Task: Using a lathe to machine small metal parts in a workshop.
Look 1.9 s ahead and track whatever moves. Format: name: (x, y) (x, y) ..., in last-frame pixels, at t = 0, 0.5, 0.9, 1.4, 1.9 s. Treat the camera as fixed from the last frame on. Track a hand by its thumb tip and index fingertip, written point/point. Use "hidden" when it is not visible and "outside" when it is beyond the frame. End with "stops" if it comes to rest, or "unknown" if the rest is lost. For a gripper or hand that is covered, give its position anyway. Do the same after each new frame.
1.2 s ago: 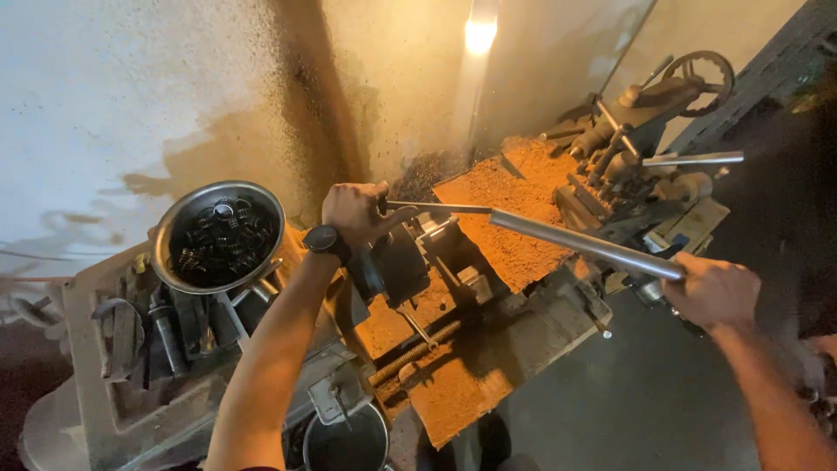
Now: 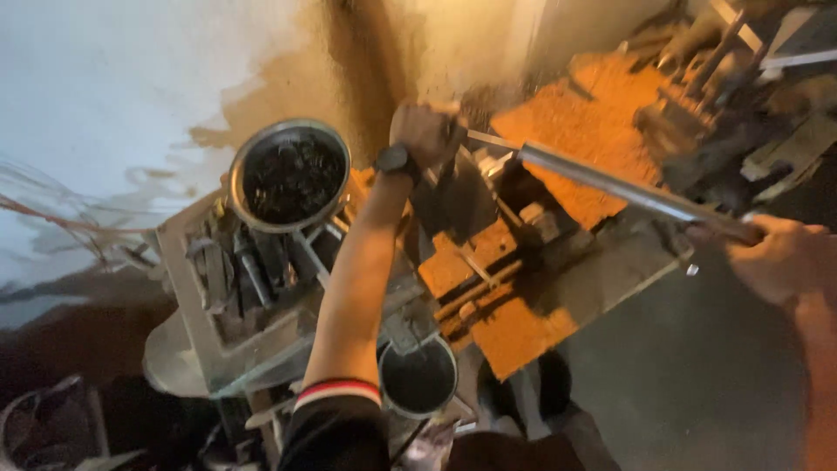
steel pipe: (647, 198) (635, 222) (604, 208) (596, 214) (633, 217)
chuck key with long handle: (468, 135) (435, 135) (427, 247) (376, 197) (391, 82)
left hand: (465, 124)/(451, 131) (439, 145)/(404, 135) (441, 251)/(425, 239) (392, 230)/(390, 237) (389, 108)/(368, 118)
right hand: (717, 259)/(748, 272) (658, 304)/(661, 309) (608, 290)/(623, 294) (605, 288)/(613, 290) (679, 282)/(696, 283)

